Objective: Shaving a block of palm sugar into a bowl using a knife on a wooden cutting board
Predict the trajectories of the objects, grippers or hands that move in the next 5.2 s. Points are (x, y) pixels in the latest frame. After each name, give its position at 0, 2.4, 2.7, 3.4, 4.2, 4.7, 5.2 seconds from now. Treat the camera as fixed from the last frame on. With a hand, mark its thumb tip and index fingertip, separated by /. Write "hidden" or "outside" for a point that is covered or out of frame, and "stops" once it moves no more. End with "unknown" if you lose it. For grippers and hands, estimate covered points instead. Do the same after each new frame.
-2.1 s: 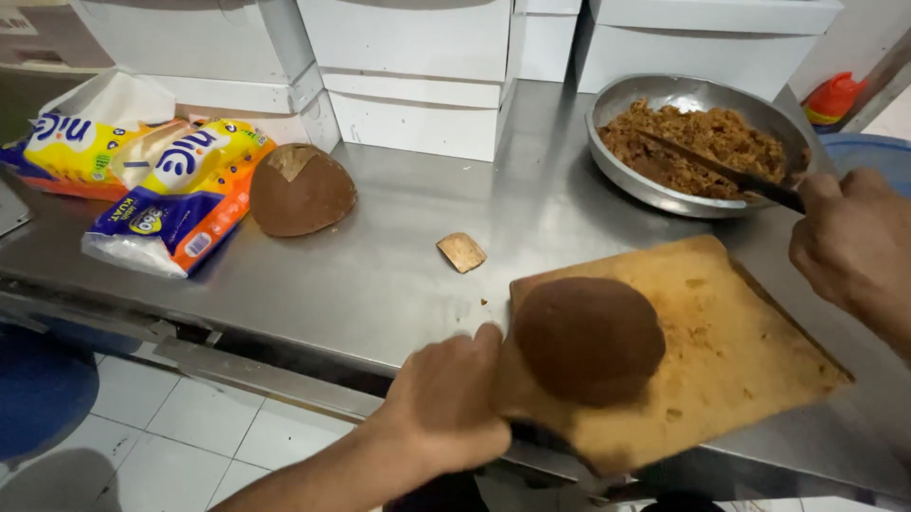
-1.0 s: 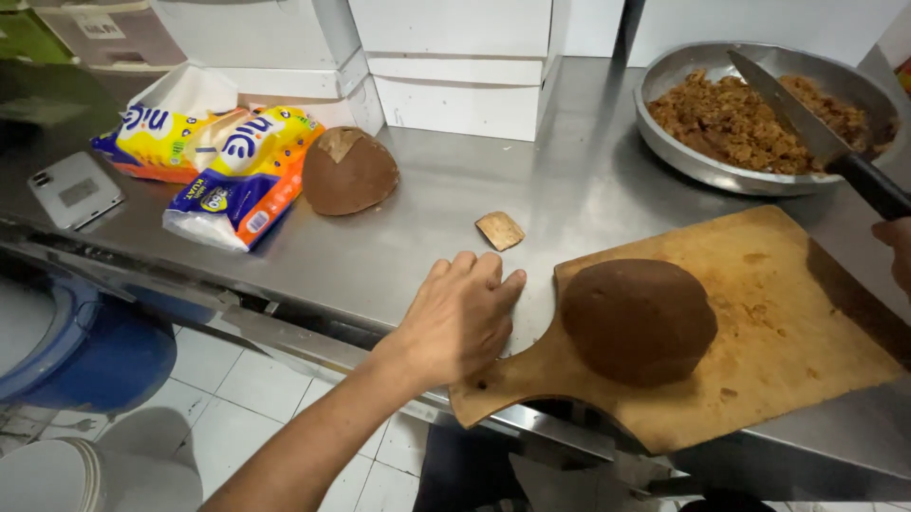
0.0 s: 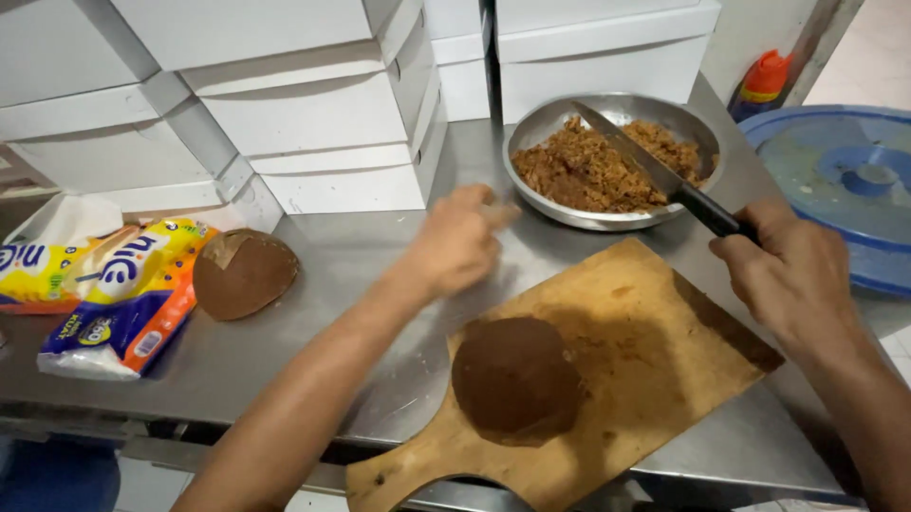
black-handled kitchen knife: (666, 181) hidden hidden (690, 181) (678, 296) (657, 337) (636, 344)
dome-shaped brown palm sugar block: (517, 380) (517, 380) (517, 380) (517, 380) (537, 366) (557, 361) (547, 359)
left hand: (490, 238)/(519, 204) (290, 396)/(254, 364) (290, 354)/(244, 335) (529, 166)/(524, 196) (562, 428)/(546, 317) (567, 426)/(589, 315) (622, 285)/(607, 232)

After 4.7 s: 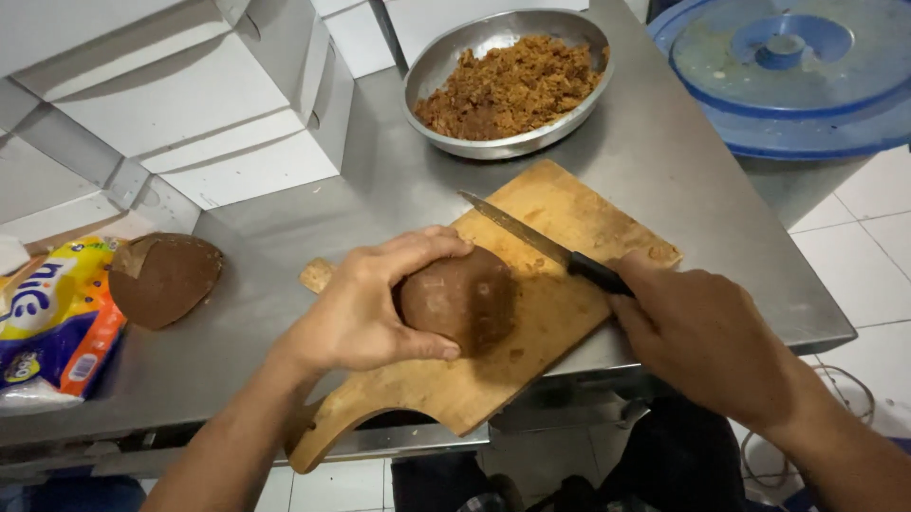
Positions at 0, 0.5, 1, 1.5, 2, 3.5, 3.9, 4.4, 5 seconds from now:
black-handled kitchen knife: (558, 255) (533, 267) (518, 275) (523, 277) (524, 283) (513, 272) (514, 283) (516, 274) (513, 283)
left hand: (459, 359)/(466, 248) (465, 210)/(462, 160) (536, 192)/(551, 134) (470, 230)/(499, 180) (468, 250)/(511, 229) (453, 243)/(477, 210) (465, 243)/(481, 247) (450, 252)/(479, 204) (461, 248)/(483, 230)
right hand: (612, 302)/(630, 298) (588, 334)/(596, 325) (584, 397)/(544, 295) (598, 404)/(541, 282) (588, 431)/(552, 303) (555, 389)/(536, 282) (574, 433)/(547, 300) (557, 413)/(540, 279) (554, 424)/(539, 298)

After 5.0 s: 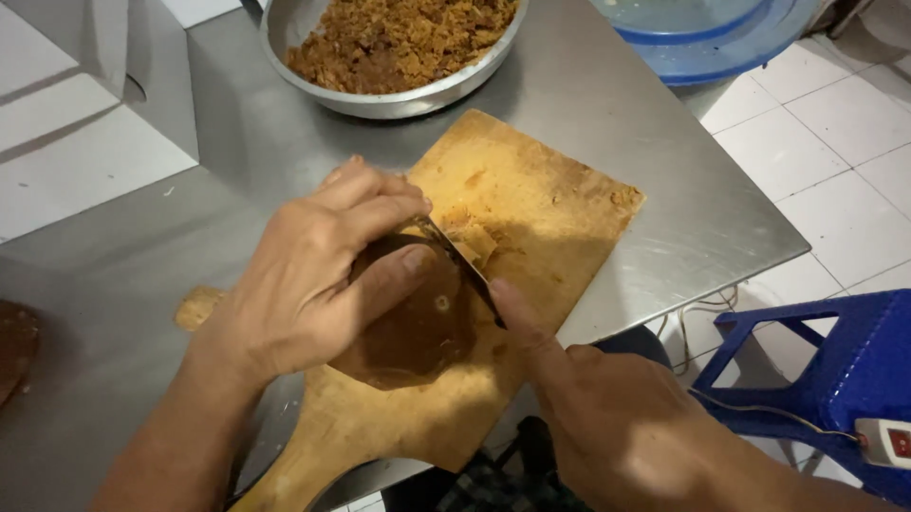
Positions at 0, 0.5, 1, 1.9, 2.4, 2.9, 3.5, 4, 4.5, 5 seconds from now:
black-handled kitchen knife: (470, 270) (474, 259) (471, 263) (451, 273) (466, 279) (463, 283) (453, 277) stops
left hand: (422, 253)/(430, 216) (476, 332)/(378, 205) (399, 285)/(400, 159) (411, 253)/(433, 222) (436, 243)/(393, 300) (417, 243)/(422, 244) (431, 233)/(411, 292) (405, 243)/(411, 191) (419, 232)/(353, 296) (387, 240)/(405, 201)
right hand: (555, 424)/(503, 281) (583, 396)/(504, 266) (545, 370)/(500, 268) (553, 436)/(495, 299) (573, 444)/(498, 295) (575, 443)/(511, 287) (552, 437)/(483, 299) (541, 405)/(484, 280) (558, 430)/(491, 301) (548, 396)/(478, 283)

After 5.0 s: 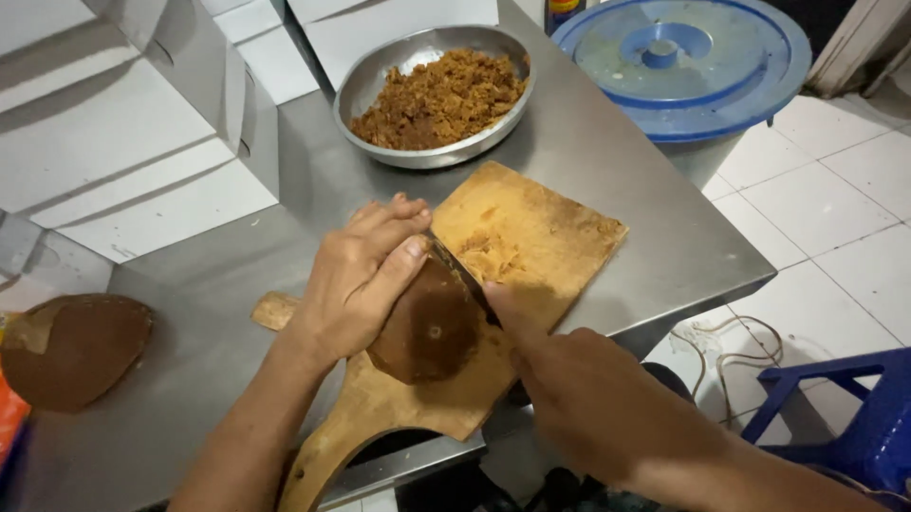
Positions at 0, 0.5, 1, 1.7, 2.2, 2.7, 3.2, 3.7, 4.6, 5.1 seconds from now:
black-handled kitchen knife: (464, 277) (486, 288) (464, 276) (468, 284) (478, 287) (531, 272) (523, 244) (497, 246) stops
left hand: (416, 243)/(432, 220) (427, 245)/(444, 235) (410, 232)/(429, 211) (428, 228)/(412, 281) (450, 237)/(400, 288) (398, 192)/(424, 199) (318, 196)/(346, 188) (303, 206)/(327, 191) (304, 209)/(330, 198) (309, 209)/(336, 199)
right hand: (541, 380)/(488, 289) (522, 337)/(486, 303) (528, 379)/(487, 289) (548, 418)/(501, 299) (571, 416)/(502, 301) (585, 302)/(545, 260) (593, 302)/(552, 245) (566, 306)/(525, 246) (561, 283)/(524, 233) (572, 310)/(532, 243)

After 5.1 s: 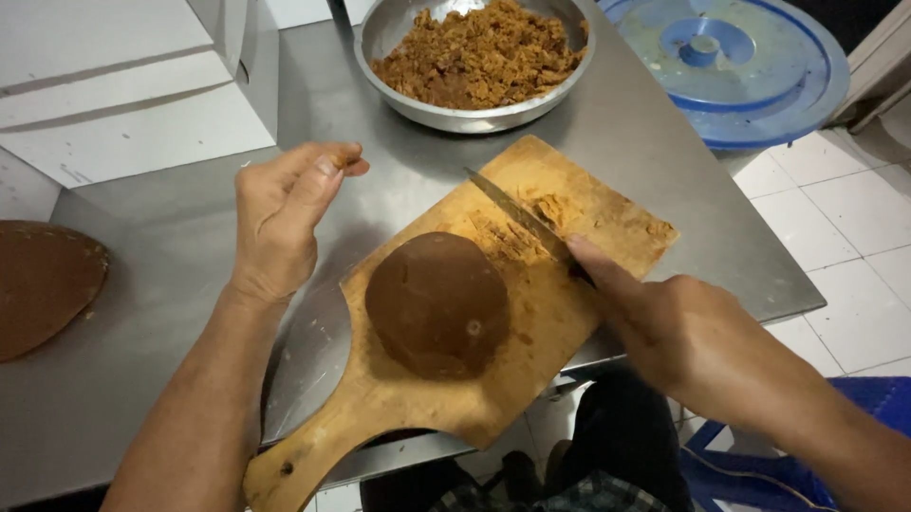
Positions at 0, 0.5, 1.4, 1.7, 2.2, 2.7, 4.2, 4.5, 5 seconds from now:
black-handled kitchen knife: (541, 232) (529, 236) (561, 196) (557, 205) (541, 206) (559, 186) (545, 218) (547, 210) (534, 227)
left hand: (331, 160)/(359, 153) (329, 159)/(358, 158) (332, 163)/(362, 163) (335, 164)/(362, 169) (333, 164)/(363, 169) (341, 168)/(367, 177) (357, 171)/(363, 216) (351, 169)/(355, 215) (351, 166)/(362, 205)
right hand: (611, 318)/(572, 238) (599, 319)/(561, 243) (640, 269)/(599, 192) (611, 270)/(584, 204) (625, 305)/(578, 219) (641, 263)/(600, 187) (629, 312)/(585, 222) (626, 282)/(582, 212) (619, 305)/(564, 234)

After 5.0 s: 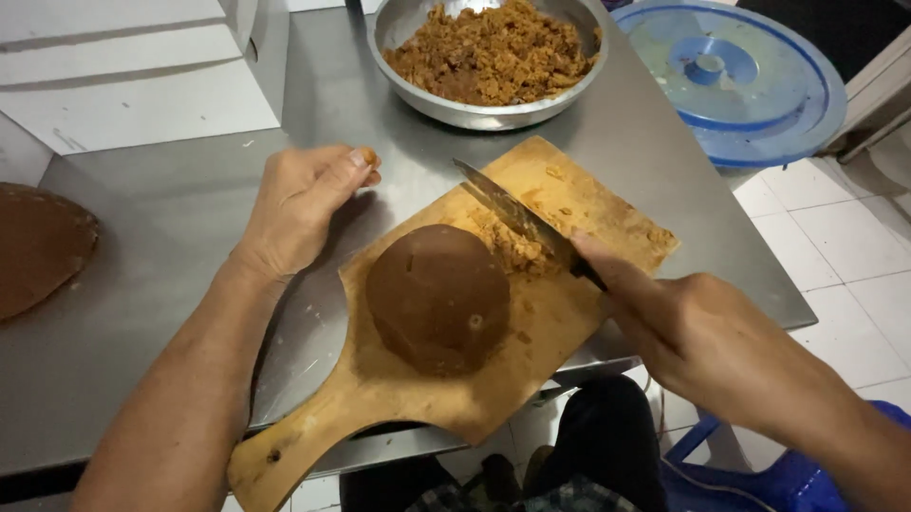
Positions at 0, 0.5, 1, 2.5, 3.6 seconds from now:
black-handled kitchen knife: (541, 229) (537, 226) (552, 214) (546, 201) (496, 226)
left hand: (363, 154)/(369, 194) (362, 157)/(374, 189) (362, 159)/(362, 203) (373, 164)/(350, 209) (402, 125)/(401, 92)
right hand: (621, 311)/(571, 238) (614, 302)/(569, 235) (633, 296)/(590, 219) (621, 298)/(591, 208) (572, 318)/(539, 236)

